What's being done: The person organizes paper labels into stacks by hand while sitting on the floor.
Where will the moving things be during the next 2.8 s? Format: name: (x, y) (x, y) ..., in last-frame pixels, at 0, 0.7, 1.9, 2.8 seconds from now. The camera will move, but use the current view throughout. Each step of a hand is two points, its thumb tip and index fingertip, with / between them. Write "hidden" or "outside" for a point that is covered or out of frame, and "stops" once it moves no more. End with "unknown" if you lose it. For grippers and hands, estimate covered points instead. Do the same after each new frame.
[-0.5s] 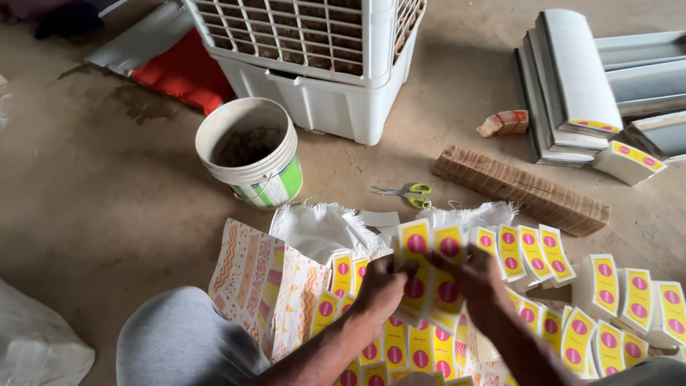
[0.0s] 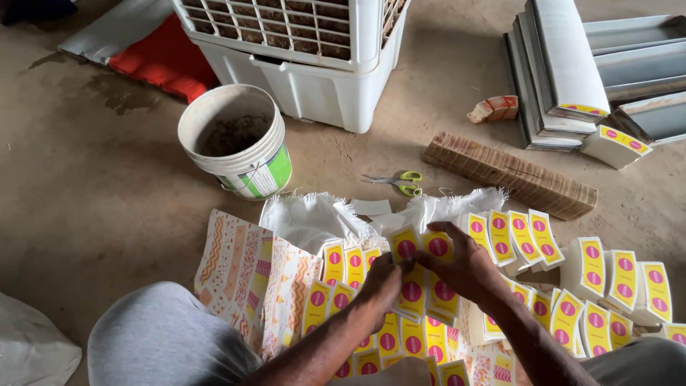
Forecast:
stack of yellow and pink labels: (408, 272) (403, 278) (370, 247) (404, 246)
stack of yellow and pink labels: (441, 272) (433, 282) (463, 241) (409, 251)
left hand: (409, 259)/(417, 261) (404, 256)/(404, 265) (354, 229)/(369, 240) (408, 244)/(408, 249)
right hand: (417, 259)/(432, 229) (421, 254)/(443, 230) (464, 228)/(467, 257) (399, 282)/(419, 250)

